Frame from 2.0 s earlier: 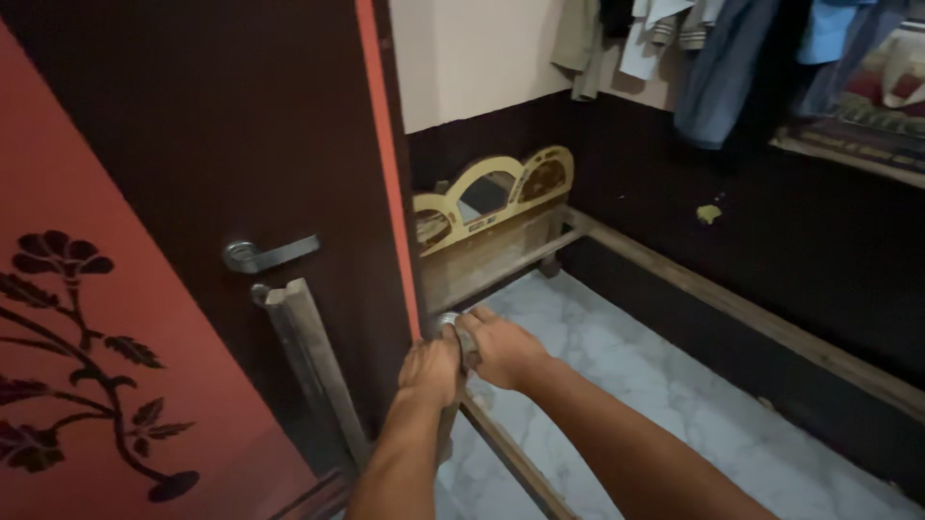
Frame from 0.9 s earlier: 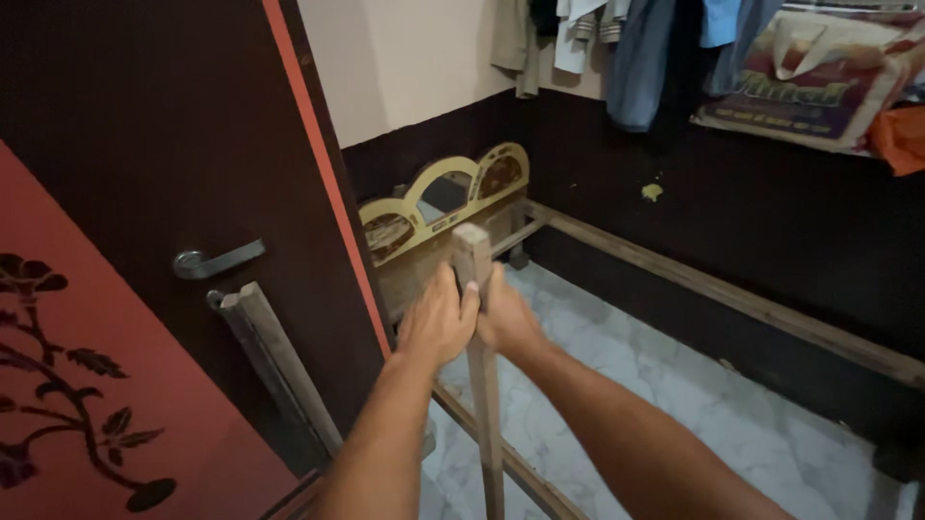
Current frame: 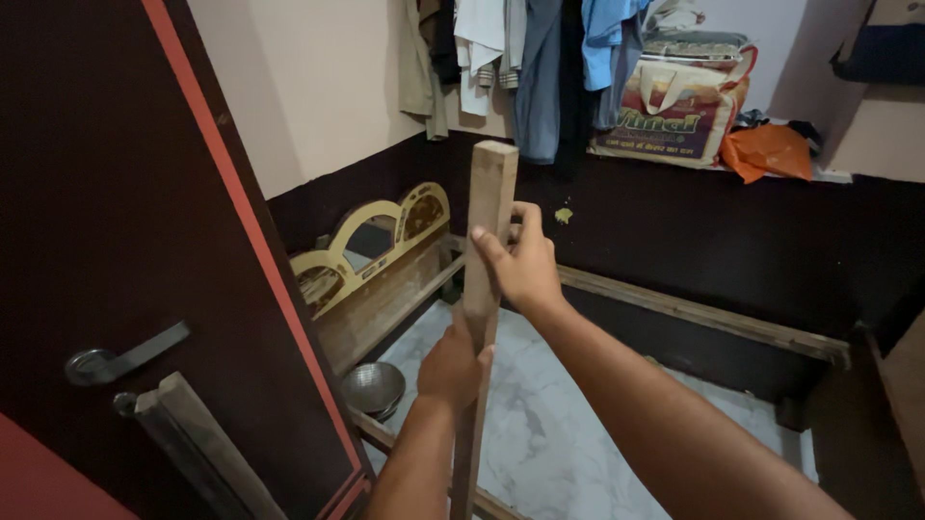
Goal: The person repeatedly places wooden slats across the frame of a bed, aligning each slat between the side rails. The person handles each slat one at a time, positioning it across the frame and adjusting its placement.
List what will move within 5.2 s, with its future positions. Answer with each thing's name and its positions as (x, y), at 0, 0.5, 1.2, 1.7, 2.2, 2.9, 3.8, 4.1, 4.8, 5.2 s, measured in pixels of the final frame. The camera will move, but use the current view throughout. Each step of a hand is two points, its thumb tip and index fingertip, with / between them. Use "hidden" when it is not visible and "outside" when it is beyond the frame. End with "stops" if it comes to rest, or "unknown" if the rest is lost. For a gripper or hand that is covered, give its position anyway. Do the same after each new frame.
wooden slat: (476, 347) (487, 319) (520, 305) (513, 278) (490, 270) (511, 256) (487, 266) (474, 277) (470, 284) (475, 287)
left hand: (490, 347)/(456, 302) (503, 330)/(463, 284) (525, 358)/(498, 318) (517, 344)/(491, 300) (488, 306)/(472, 278) (519, 266)/(500, 238) (481, 298)/(465, 277) (476, 294)/(460, 275) (464, 301)/(460, 278) (467, 305)/(462, 288)
right hand: (479, 234)/(505, 213) (496, 252)/(506, 241) (529, 235)/(566, 198) (502, 276)/(562, 220) (498, 296)/(513, 243) (488, 304)/(496, 288) (496, 234)/(512, 226) (469, 260)/(501, 231) (464, 278)/(486, 256) (470, 282)/(491, 266)

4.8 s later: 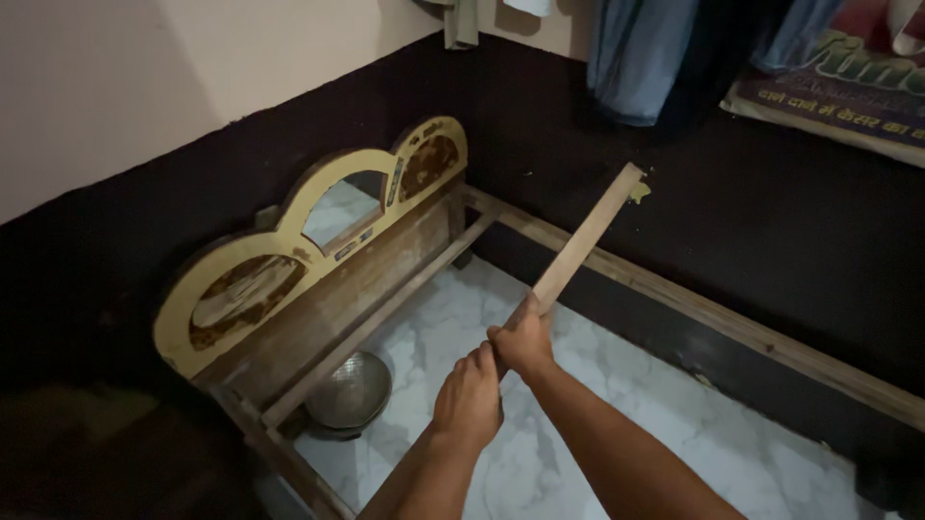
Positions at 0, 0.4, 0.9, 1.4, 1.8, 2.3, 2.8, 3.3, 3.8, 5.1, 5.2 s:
wooden slat: (500, 347) (508, 346) (517, 339) (513, 343) (512, 347) (508, 356) (504, 357) (510, 355) (509, 349) (489, 367) (487, 368)
left hand: (488, 388)/(484, 346) (493, 389)/(486, 354) (502, 387)/(497, 360) (499, 391)/(491, 363) (501, 384)/(492, 357) (498, 388)/(491, 364) (498, 391)/(488, 366) (500, 389)/(495, 369) (501, 376)/(496, 360) (485, 394)/(479, 372) (486, 400)/(481, 376)
right hand: (491, 329)/(531, 287) (500, 332)/(536, 299) (503, 339)/(526, 317) (498, 350)/(529, 322) (499, 353)/(526, 327) (496, 358)/(524, 332) (495, 363)/(519, 339) (500, 360)/(527, 337) (499, 349)/(520, 330) (487, 356)/(513, 339) (486, 356)/(513, 339)

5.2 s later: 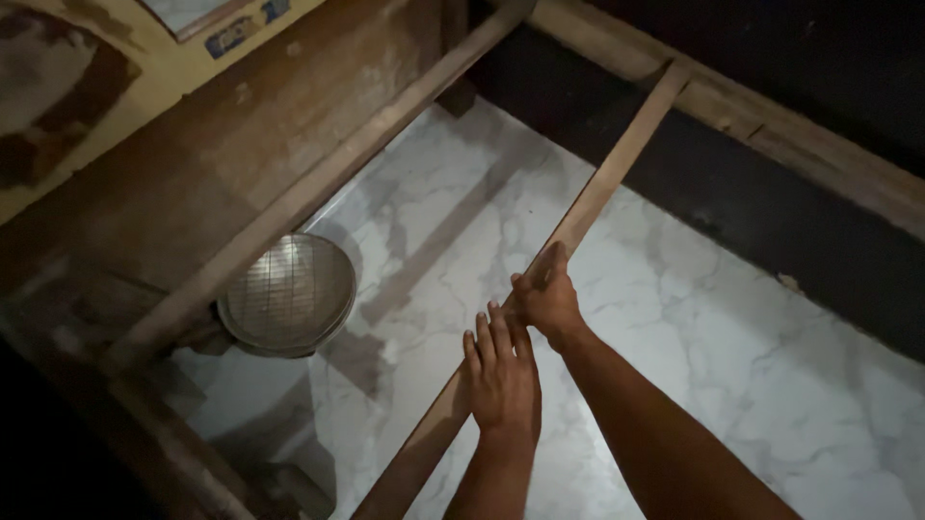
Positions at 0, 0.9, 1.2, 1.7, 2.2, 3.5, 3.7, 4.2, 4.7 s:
wooden slat: (517, 298) (509, 299) (506, 299) (496, 304) (493, 309) (497, 310) (498, 315) (501, 308) (483, 320)
left hand: (516, 353)/(508, 313) (500, 362)/(499, 319) (499, 358)/(498, 310) (491, 369)/(487, 316) (474, 397)/(474, 346) outside/(342, 498) outside/(356, 493) (429, 487)/(392, 433) (455, 439)/(438, 376)
right hand: (515, 275)/(561, 242) (519, 284)/(551, 251) (508, 309)/(519, 264) (500, 315)/(504, 274) (485, 361)/(476, 317) outside/(351, 488) outside/(370, 476) (454, 453)/(415, 404) (494, 403)/(449, 358)

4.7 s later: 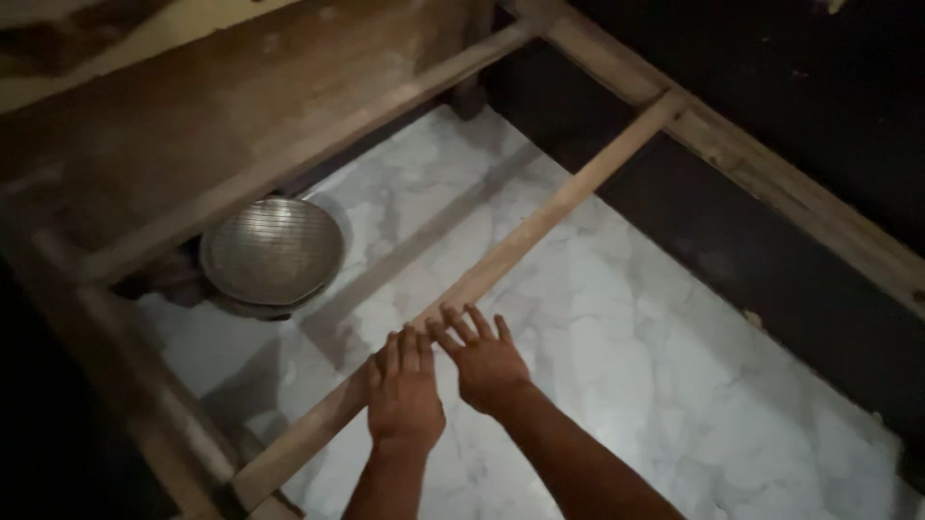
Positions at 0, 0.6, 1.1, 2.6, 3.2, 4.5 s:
wooden slat: (470, 289) (468, 292) (467, 298) (469, 298) (510, 307) (510, 307)
left hand: (428, 395)/(420, 335) (397, 359)/(392, 348) (403, 367)/(396, 354) (409, 402)/(408, 347) (405, 412)/(406, 346) outside
right hand: (469, 367)/(433, 319) (449, 345)/(423, 311) (450, 351)/(424, 317) (467, 380)/(451, 319) (465, 391)/(446, 327) outside

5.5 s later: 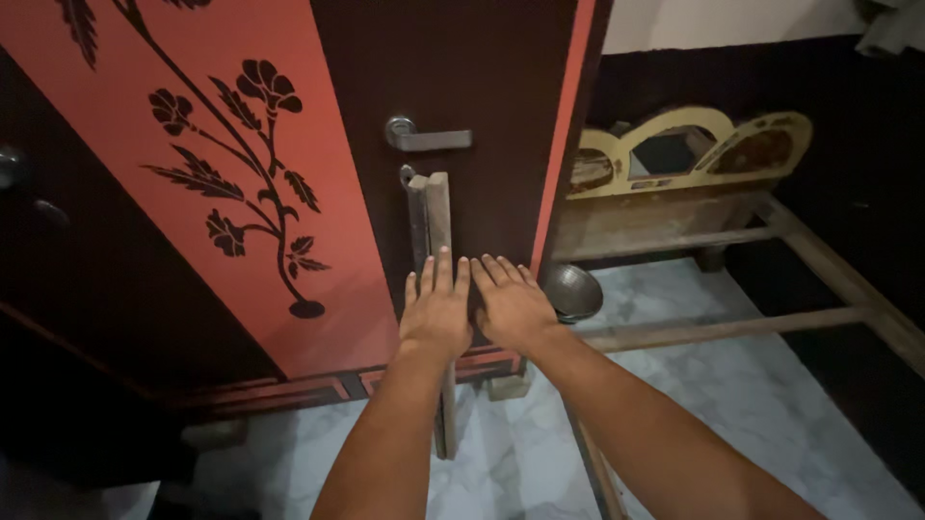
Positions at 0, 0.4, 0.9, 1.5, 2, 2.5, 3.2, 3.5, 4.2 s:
wooden slat: (445, 325) (445, 325) (441, 308) (459, 313) (450, 318) (461, 327) (489, 347) (501, 364) (551, 441)
left hand: (462, 323)/(462, 258) (433, 264)/(442, 205) (435, 234)/(441, 186) (433, 233)/(437, 186) (437, 232)/(445, 184) (450, 241)/(465, 184) (525, 276)/(526, 238) (553, 292)/(549, 256) (612, 384)/(612, 339)
right hand: (482, 312)/(477, 260) (458, 263)/(459, 215) (455, 216)/(452, 178) (468, 220)/(476, 203) (454, 228)/(460, 208) (478, 235)/(480, 211) (532, 252)/(533, 235) (557, 278)/(558, 261) (637, 424)/(661, 361)

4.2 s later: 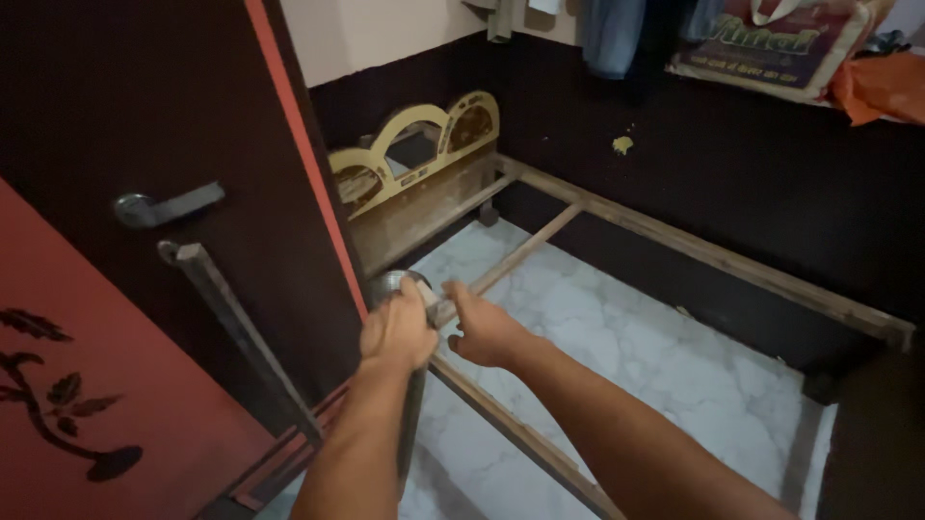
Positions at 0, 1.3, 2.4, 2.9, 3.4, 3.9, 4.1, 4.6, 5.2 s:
wooden slat: (412, 404) (572, 421) (739, 411) (751, 366) (754, 332) (755, 314) (756, 304) (767, 292) (753, 292)
left hand: (423, 326)/(406, 294) (578, 399)/(540, 325) (798, 351)/(744, 290) (748, 376)/(712, 307) (737, 393)/(702, 350) (748, 372)/(712, 340) (760, 353)/(719, 319) (786, 329)/(745, 295) (743, 336)/(723, 305)
right hand: (453, 343)/(446, 290) (590, 332)/(610, 314) (720, 377)/(723, 345) (766, 333)/(767, 331) (807, 288)/(801, 287) (814, 261)/(800, 269) (799, 269)/(794, 276) (794, 273)/(761, 285) (764, 280)/(803, 262)

